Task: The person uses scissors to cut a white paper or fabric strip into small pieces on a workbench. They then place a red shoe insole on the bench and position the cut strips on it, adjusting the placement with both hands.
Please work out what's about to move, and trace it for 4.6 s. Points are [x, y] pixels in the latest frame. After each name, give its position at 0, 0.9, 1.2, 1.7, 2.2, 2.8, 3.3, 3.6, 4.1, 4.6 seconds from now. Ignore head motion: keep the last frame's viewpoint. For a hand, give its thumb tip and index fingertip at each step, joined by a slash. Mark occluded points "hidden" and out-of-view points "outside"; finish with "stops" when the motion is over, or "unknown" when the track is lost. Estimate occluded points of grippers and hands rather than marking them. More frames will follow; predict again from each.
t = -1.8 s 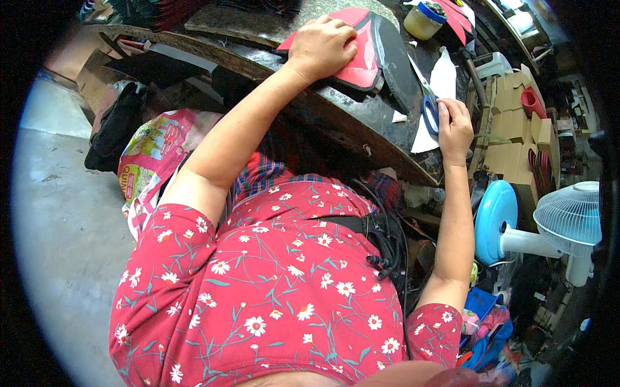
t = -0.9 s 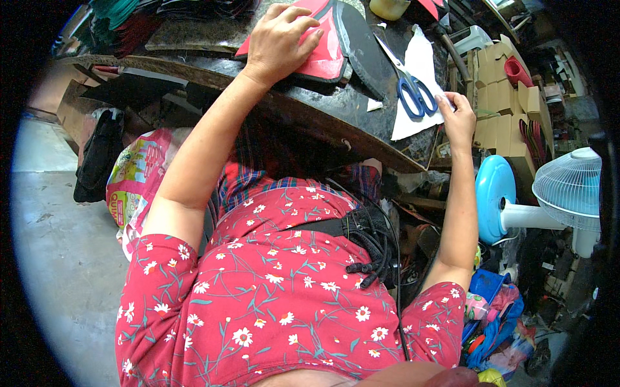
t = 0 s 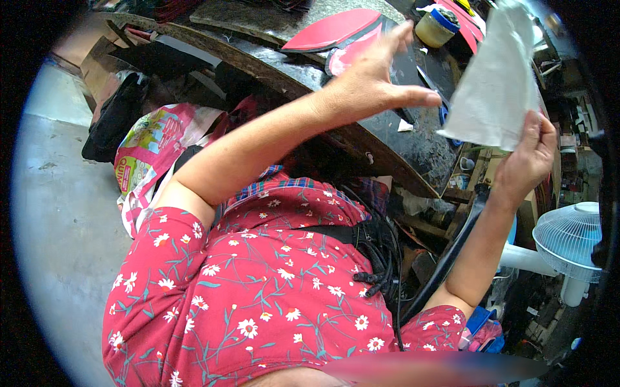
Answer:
blue-handled scissors: [436, 99] [445, 111] [466, 140] [430, 211] [433, 212] [428, 216] [426, 212] [424, 210] [421, 206] [419, 200]
white fabric sheet: [494, 92] [377, 103] [383, 89] [412, 113] [415, 128] [409, 141] [415, 145] [409, 146] [407, 141] [398, 128]
left hand: [435, 100]/[410, 29] [358, 154]/[365, 94] [394, 119]/[410, 93] [417, 153]/[430, 89] [420, 174]/[431, 89] [413, 159]/[420, 98] [412, 175]/[423, 98] [407, 171]/[424, 111] [415, 171]/[410, 92] [411, 158]/[412, 90]
right hand: [530, 114]/[527, 112] [454, 136]/[463, 127] [462, 164]/[460, 153] [423, 249]/[419, 231] [429, 252]/[419, 237] [425, 252]/[419, 243] [428, 246]/[414, 240] [427, 244]/[416, 241] [423, 239]/[411, 236] [422, 233]/[411, 229]

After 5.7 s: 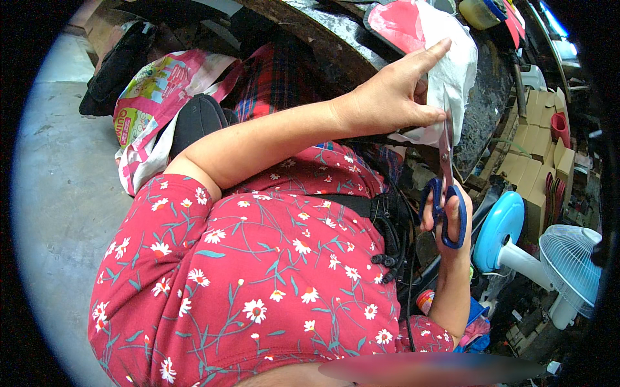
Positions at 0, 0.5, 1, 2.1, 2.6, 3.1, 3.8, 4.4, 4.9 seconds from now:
blue-handled scissors: [447, 166] [442, 148] [447, 119] [435, 62] [435, 36] [435, 36] [424, 133] [493, 100] [497, 100]
white fabric sheet: [451, 77] [438, 65] [437, 51] [439, 43] [436, 44] [432, 60] [439, 74] stops
white fabric strip: hidden hidden hidden hidden hidden hidden [327, 94] [338, 94] [354, 92]
left hand: [438, 119]/[443, 43] [433, 81]/[432, 27] [437, 68]/[427, 14] [435, 64]/outside [432, 72]/[415, 3] [426, 75]/[417, 10] [355, 75]/[382, 72] [331, 95]/[359, 70] [356, 80]/[362, 74]
right hand: [457, 197]/[430, 194] [447, 180]/[430, 183] [455, 153]/[436, 162] [454, 109]/[429, 125] [451, 92]/[433, 112] [449, 86]/[437, 106] [421, 169]/[425, 165] [486, 113]/[496, 113] [484, 79]/[486, 80]

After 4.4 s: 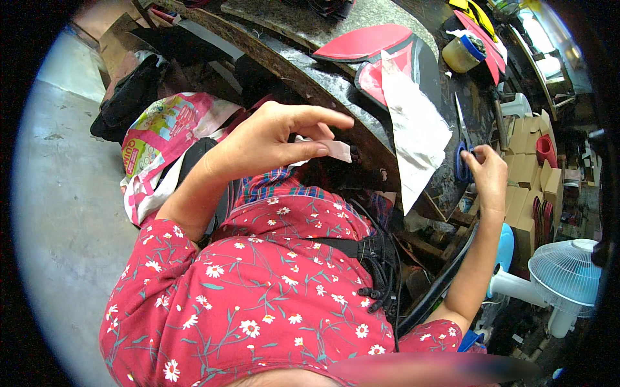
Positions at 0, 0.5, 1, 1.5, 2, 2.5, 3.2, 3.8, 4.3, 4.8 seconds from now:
blue-handled scissors: [463, 142] [465, 155] stops
white fabric sheet: [417, 131] [417, 131] [456, 130] [459, 104] stops
red and black shoe piece: [380, 64] [380, 64] [380, 64] [380, 64] [390, 67] [374, 78] [379, 85] [392, 86] [402, 86] [405, 86]
white fabric strip: [327, 149] [341, 148] [354, 129] [442, 209] [471, 179] [424, 97] [386, 57] [406, 67] [415, 68] [421, 66]
left hand: [322, 150]/[346, 128] [342, 137]/[347, 132] [343, 130]/[347, 120] [422, 196]/[434, 191] [380, 118]/[401, 100] [350, 110]/[365, 98] [367, 95]/[372, 74] [366, 98]/[377, 75] [395, 105]/[394, 67] [408, 107]/[403, 69]
right hand: [466, 152]/[476, 151] [461, 121]/[464, 122] [487, 125]/[487, 127] [422, 143]/[379, 151] [487, 118]/[477, 112] [395, 52]/[398, 62] [382, 55]/[387, 65] [433, 66]/[441, 73] [437, 66]/[441, 73] [434, 61]/[442, 67]

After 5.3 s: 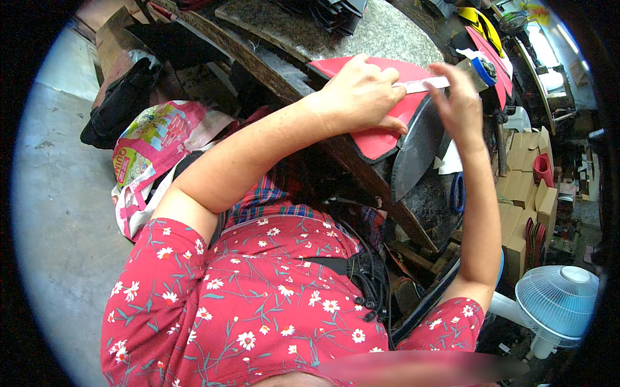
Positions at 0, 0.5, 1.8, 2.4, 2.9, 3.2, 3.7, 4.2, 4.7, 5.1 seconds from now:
blue-handled scissors: [457, 186] hidden [467, 181] [491, 189] [440, 115] [451, 134] [469, 180] [454, 169] [451, 184] [451, 184]
red and black shoe piece: [403, 110] [394, 109] [363, 119] [370, 114] [369, 113] [368, 113] [367, 104] [368, 101] [368, 101] [386, 89]
white fabric strip: [418, 86] [401, 88] [417, 80] [418, 77] [408, 76] [408, 76] [416, 76] [413, 81] [408, 87] [402, 94]
white fabric strip offcut: hidden hidden hidden hidden hidden [443, 84] [443, 84] [442, 86] [461, 166] [438, 162]
left hand: [398, 128]/[399, 90] [380, 122]/[383, 86] [397, 108]/[399, 76] [404, 81]/[400, 71] [402, 82]/[396, 68] [402, 82]/[398, 68] [409, 79]/[407, 64] [434, 77]/[423, 61] [467, 133]/[472, 132] [373, 120]/[382, 98]
right hand: [427, 85]/[434, 64] [417, 100]/[419, 79] [470, 192]/[467, 185] [486, 214]/[491, 196] [438, 136]/[453, 135] [452, 151]/[457, 151] [469, 188]/[475, 189] [453, 179]/[461, 179] [507, 148]/[467, 127] [457, 143]/[456, 142]

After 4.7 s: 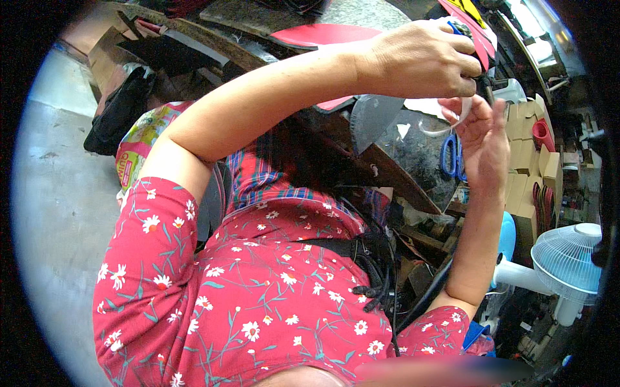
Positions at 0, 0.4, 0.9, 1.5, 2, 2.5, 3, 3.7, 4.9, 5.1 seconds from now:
blue-handled scissors: [452, 147] [452, 147] [452, 147] [452, 147] [452, 147] [452, 147] [452, 147] [452, 147] [453, 134] [454, 134]
red and black shoe piece: [349, 97] [370, 70] [382, 72] [376, 73] [378, 72] [384, 69] [389, 69] [391, 70] [374, 78] [374, 78]
white fabric strip offcut: [455, 122] [433, 124] [401, 92] [388, 79] [391, 77] [407, 72] [408, 71] [419, 68] [418, 77] [418, 78]
left hand: [455, 88]/[460, 87] [362, 94]/[368, 71] [371, 74]/[379, 66] [382, 66]/[380, 50] [386, 80]/[383, 50] [384, 84]/[393, 52] [382, 85]/[394, 76] [394, 76]/[409, 69] [390, 84]/[408, 75] [406, 84]/[419, 76]
right hand: [499, 99]/[455, 86] [449, 104]/[448, 103] [414, 84]/[414, 88] [394, 72]/[391, 67] [393, 73]/[393, 70] [433, 65]/[430, 71] [422, 64]/[425, 68] [432, 65]/[433, 68] [458, 149]/[469, 149] [454, 151]/[467, 146]

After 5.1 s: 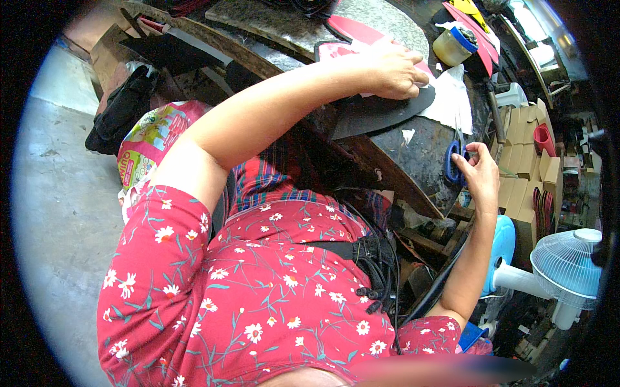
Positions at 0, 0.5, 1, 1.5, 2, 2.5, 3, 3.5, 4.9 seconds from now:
blue-handled scissors: [457, 141] [462, 147] [485, 155] [463, 127] [469, 125] [472, 121] [474, 121] [493, 127] [508, 89]
white fabric strip offcut: [422, 83] [410, 85] [397, 87] [399, 88] [377, 92] [383, 89] stops
glue jar with blue lid: [454, 45] [454, 45] [454, 45] [454, 45] [454, 45] [455, 53] [461, 70] [462, 67] [458, 73]
left hand: [410, 89]/[423, 81] [410, 90]/[424, 82] [398, 77]/[403, 59] [400, 91]/[413, 86] [405, 85]/[415, 81] [454, 49]/[455, 34] [447, 57]/[450, 45] [454, 73]/[452, 68] [444, 78]/[441, 76]
right hand: [456, 156]/[469, 151] [456, 168]/[467, 165] [475, 173]/[474, 169] [459, 148]/[469, 146] [460, 148]/[472, 145] [461, 149]/[470, 148] [460, 150]/[469, 148] [465, 142]/[477, 140] [474, 93]/[486, 97]

